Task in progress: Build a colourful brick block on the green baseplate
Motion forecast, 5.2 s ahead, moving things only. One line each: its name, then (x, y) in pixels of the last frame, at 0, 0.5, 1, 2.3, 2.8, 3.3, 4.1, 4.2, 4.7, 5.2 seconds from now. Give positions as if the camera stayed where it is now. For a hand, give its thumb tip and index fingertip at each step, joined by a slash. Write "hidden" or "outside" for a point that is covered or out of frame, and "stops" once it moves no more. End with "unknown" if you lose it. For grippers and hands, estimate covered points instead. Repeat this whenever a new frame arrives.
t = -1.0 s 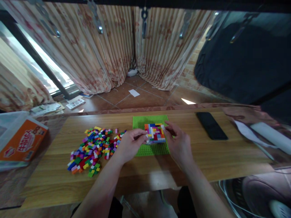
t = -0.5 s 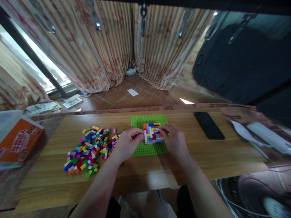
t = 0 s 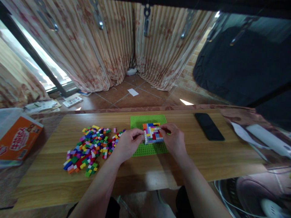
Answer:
left hand: (144, 137)/(148, 136) (144, 136)/(146, 135) (150, 142)/(145, 130) (148, 141)/(149, 135) (151, 142)/(150, 137) (105, 120)/(107, 117) (96, 120)/(98, 117) (96, 120)/(98, 117) (96, 120)/(98, 117) (98, 120)/(100, 117)
right hand: (162, 130)/(159, 129) (164, 124)/(161, 124) (156, 125)/(157, 124) (160, 126)/(158, 125) (167, 125)/(168, 124) (123, 152)/(120, 150) (121, 146)/(118, 146) (122, 145)/(119, 145) (118, 147)/(117, 146) (115, 148)/(112, 147)

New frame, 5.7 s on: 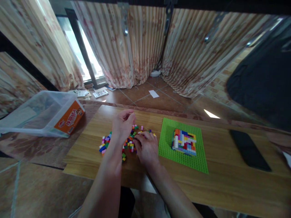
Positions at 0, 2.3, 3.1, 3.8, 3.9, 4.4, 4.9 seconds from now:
small black brick: hidden hidden hidden (131, 132) (131, 131) (151, 132) (174, 140)
left hand: (136, 114)/(135, 112) (175, 140)/(176, 142) (163, 135)/(166, 136) (131, 135)/(135, 132) (131, 135)/(135, 132) (154, 135)/(156, 136) (172, 143)/(176, 139)
right hand: (135, 139)/(134, 139) (190, 140)/(190, 136) (194, 137)/(196, 134) (194, 137)/(195, 135) (193, 137)/(195, 134) (193, 138)/(190, 134) (179, 143)/(175, 138)

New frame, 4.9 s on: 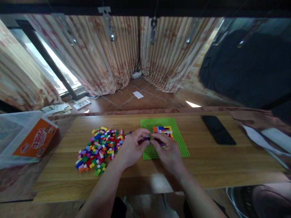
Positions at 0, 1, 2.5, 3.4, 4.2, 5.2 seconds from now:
small black brick: (148, 139) (178, 132) (167, 134) (166, 134) hidden hidden
small black brick: hidden (134, 136) (122, 135) (127, 136) (151, 142) (166, 134)
left hand: (148, 142)/(151, 137) (136, 137)/(141, 136) (125, 136)/(128, 136) (133, 137)/(136, 135) (151, 141)/(153, 138) (135, 136)/(137, 134)
right hand: (153, 141)/(149, 137) (178, 130)/(175, 127) (172, 134)/(170, 134) (168, 133)/(169, 132) (150, 144)/(147, 139) (167, 134)/(165, 134)

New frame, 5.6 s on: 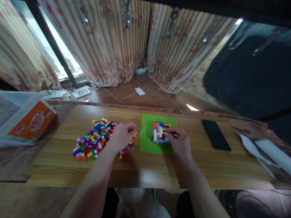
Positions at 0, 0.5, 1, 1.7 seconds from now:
left hand: (134, 130)/(137, 129) (136, 131)/(139, 129) (123, 134)/(130, 130) (113, 120)/(117, 117)
right hand: (165, 132)/(166, 132) (166, 132)/(168, 132) (177, 128)/(177, 129) (136, 141)/(132, 139)

